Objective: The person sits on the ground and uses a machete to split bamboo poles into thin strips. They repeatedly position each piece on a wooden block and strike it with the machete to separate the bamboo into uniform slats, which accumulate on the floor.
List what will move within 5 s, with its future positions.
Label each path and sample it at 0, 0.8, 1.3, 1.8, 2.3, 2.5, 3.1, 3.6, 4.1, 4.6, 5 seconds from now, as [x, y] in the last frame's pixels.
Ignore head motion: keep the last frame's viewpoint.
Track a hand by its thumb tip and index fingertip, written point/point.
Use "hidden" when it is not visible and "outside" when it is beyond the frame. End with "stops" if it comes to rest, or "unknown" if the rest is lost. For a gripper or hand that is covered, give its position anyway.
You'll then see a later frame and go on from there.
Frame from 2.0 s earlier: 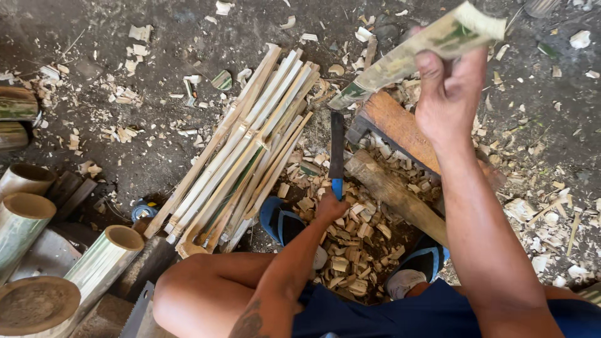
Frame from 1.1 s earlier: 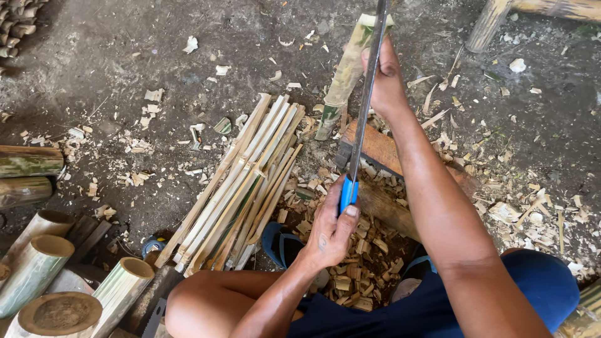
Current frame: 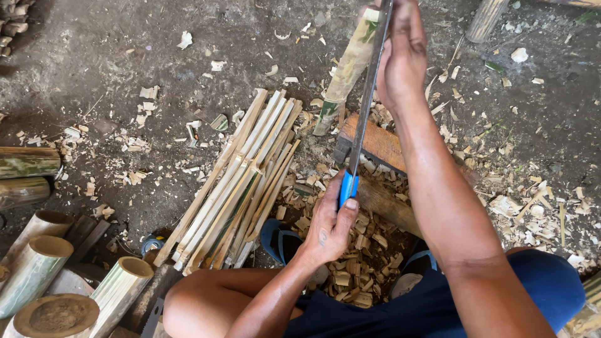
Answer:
blunt-tipped machete with bright blue handle: [365, 105] [367, 108] [370, 111] [358, 110] [352, 96] [345, 89] [320, 116] [319, 156] [313, 185] [317, 179] [317, 205]
thick wooden club mallet: [392, 207] [392, 207] [392, 207] [393, 209] [446, 86] [593, 28] [545, 55] [352, 102] [356, 188] [385, 202] [461, 190]
bamboo slat with green patches: [350, 68] [349, 67] [351, 67] [344, 67] [340, 55] [334, 51] [340, 48] [343, 76] stops
left hand: [354, 200]/[346, 169] [357, 200]/[351, 170] [358, 202]/[352, 172] [350, 204]/[349, 177] [352, 165]/[345, 136] [348, 160]/[338, 131] [314, 151]/[306, 137] [318, 174]/[311, 165] [311, 205]/[302, 202] [321, 212]/[311, 200] [405, 197]/[410, 190]
right hand: [401, 27]/[383, 9] [392, 16]/[380, 10] [396, 19]/[382, 14] [371, 196]/[390, 168] [428, 136]/[463, 95] [493, 55]/outside [461, 72]/outside [361, 157]/[384, 101] [366, 220]/[377, 181] [419, 230]/[417, 201] [506, 222]/[497, 180]

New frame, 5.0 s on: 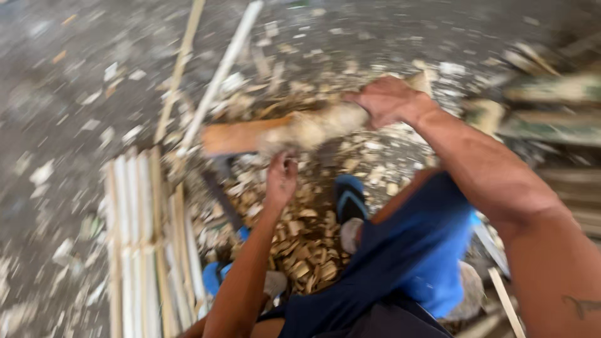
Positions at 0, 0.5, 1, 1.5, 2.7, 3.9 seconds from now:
blunt-tipped machete with bright blue handle: [226, 207] [226, 207] [226, 207] [226, 207] [226, 207] [235, 193]
pointed knife with blue and black handle: [488, 242] [488, 242] [465, 220] [458, 152] [298, 180] [298, 180]
thick wooden club mallet: [324, 127] [469, 164] [520, 241] stops
bamboo slat with green patches: [180, 68] [180, 68] [180, 68] [180, 68] [177, 61] [99, 178]
pale split bamboo strip: [222, 75] [222, 75] [222, 75] [222, 75] [221, 50] [165, 164]
left hand: [293, 160]/[293, 151] [423, 146]/[432, 134] [432, 148]/[440, 138] [354, 126]/[360, 118] [182, 119]/[166, 101] [167, 262]/[154, 261]
right hand: [372, 128]/[345, 97] [456, 212]/[473, 197] [447, 196]/[458, 195] [492, 146]/[481, 145] [197, 135]/[208, 127] [249, 221]/[254, 198]

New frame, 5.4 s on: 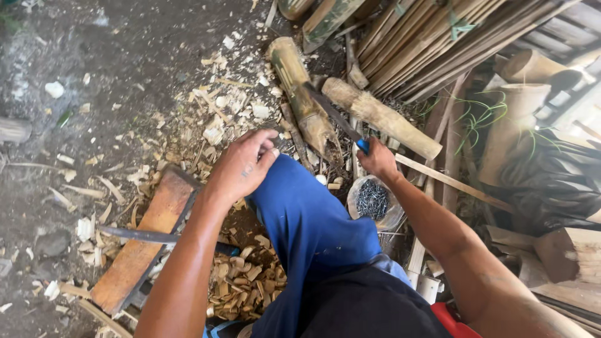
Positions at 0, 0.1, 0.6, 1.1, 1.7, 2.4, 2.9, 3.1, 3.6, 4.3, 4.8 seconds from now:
blunt-tipped machete with bright blue handle: [340, 120] [350, 122] [356, 149] hidden hidden hidden hidden hidden hidden hidden hidden
pointed knife with blue and black handle: [164, 238] [164, 238] [164, 238] [164, 238] [168, 203] [155, 220] [154, 216] [156, 223] [188, 226] outside outside
bamboo slat with green patches: [105, 319] [105, 319] hidden hidden [139, 266] outside outside outside outside outside outside
left hand: [274, 150]/[274, 132] [276, 148]/[277, 131] [204, 137]/[203, 121] [76, 254]/[66, 244] [191, 287]/[177, 284] outside outside outside outside outside outside
right hand: [358, 151]/[368, 143] [369, 156]/[378, 145] [299, 81]/[306, 76] [188, 209]/[193, 207] [221, 209]/[222, 200] [202, 211]/[199, 203] [204, 213]/[202, 206] [209, 223]/[212, 216] [250, 230]/[250, 222] [77, 283]/[57, 274] [106, 265]/[103, 257]

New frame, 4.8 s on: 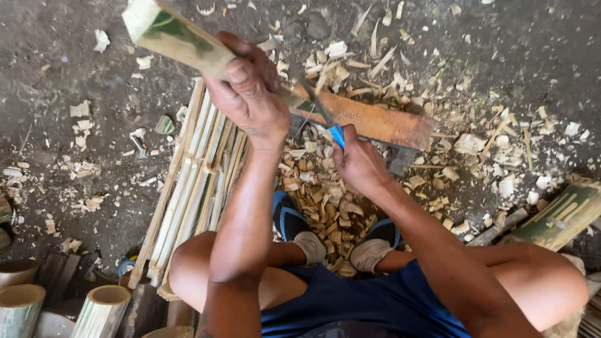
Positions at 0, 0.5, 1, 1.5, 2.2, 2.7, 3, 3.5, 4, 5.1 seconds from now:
pointed knife with blue and black handle: [319, 108] [325, 118] [336, 112] [346, 120] [361, 141] [321, 91] [336, 112] [331, 115] [327, 117] [359, 131]
bamboo slat with green patches: [239, 70] [227, 63] [234, 97] [244, 83] [273, 67] [279, 101] [282, 104] [265, 95] [241, 88] [217, 74]
left hand: [238, 74]/[253, 44] [212, 65]/[242, 54] [229, 101]/[256, 92] [256, 96]/[280, 86] [281, 78]/[273, 55] [289, 112]/[296, 86] [292, 110]/[304, 90] [275, 105]/[288, 82] [253, 90]/[272, 76] [233, 83]/[254, 77]
right hand: [340, 153]/[342, 146] [340, 159]/[348, 151] [346, 157]/[354, 152] [354, 166]/[362, 158] [366, 178]/[372, 174] [354, 155]/[354, 148] [349, 152]/[355, 141] [349, 159]/[350, 145] [339, 158]/[345, 151] [360, 160]/[368, 154]

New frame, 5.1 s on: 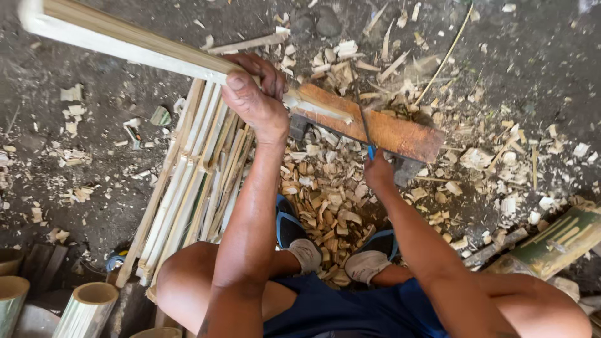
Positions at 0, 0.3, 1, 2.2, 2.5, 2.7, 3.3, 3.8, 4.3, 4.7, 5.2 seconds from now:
pointed knife with blue and black handle: [365, 127] [367, 129] [353, 93] [345, 69] [354, 109] [350, 113] [355, 112] [357, 127] [356, 120] [370, 131] [386, 135]
bamboo slat with green patches: [216, 70] [253, 61] [324, 78] [315, 45] [288, 70] [262, 59] [267, 73] [308, 57] [312, 42] [270, 64] [283, 20]
left hand: [234, 82]/[258, 73] [269, 70]/[263, 23] [344, 95]/[294, 11] [333, 65]/outside [307, 77]/[323, 44] [284, 71]/[304, 58] [304, 90]/[310, 78] [327, 64]/[331, 66] [322, 46]/[325, 34] [314, 82]/[299, 61] [294, 41]/[288, 44]
right hand: [365, 158]/[373, 151] [369, 166]/[378, 161] [383, 164]/[384, 150] [379, 156]/[382, 144] [367, 160]/[377, 151] [363, 165]/[370, 157] [366, 150]/[368, 147] [364, 152]/[373, 147] [365, 157]/[373, 152] [386, 173]/[391, 175] [379, 170]/[382, 173]

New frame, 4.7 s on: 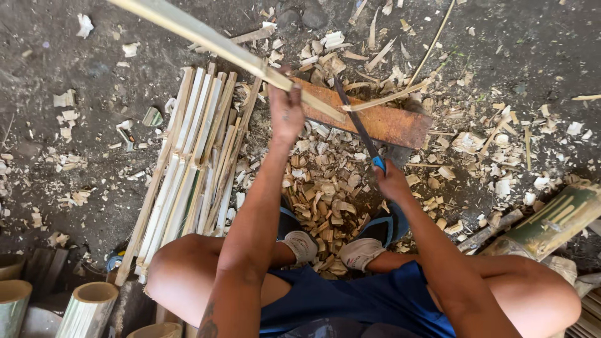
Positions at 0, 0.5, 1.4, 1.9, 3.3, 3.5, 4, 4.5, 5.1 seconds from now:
pointed knife with blue and black handle: [359, 127] [373, 130] [338, 114] [321, 137] [369, 133] [367, 133] [342, 115] [312, 106] [361, 125]
bamboo slat with green patches: [254, 66] [259, 23] [258, 87] [243, 97] [242, 86] [236, 88] [245, 86] [239, 93] [222, 97]
left hand: [297, 81]/[282, 62] [272, 42]/[266, 45] [268, 81]/[259, 68] [250, 91]/[251, 89] [241, 75]/[241, 68] [235, 76]/[239, 71] [252, 86]/[263, 69] [249, 99]/[263, 88] [221, 101]/[240, 95]
right hand: [376, 168]/[381, 169] [368, 164]/[371, 167] [349, 169]/[356, 144] [346, 160]/[352, 146] [367, 163]/[376, 154] [375, 165]/[385, 155] [351, 169]/[355, 160] [339, 158]/[345, 145] [360, 155]/[372, 149]

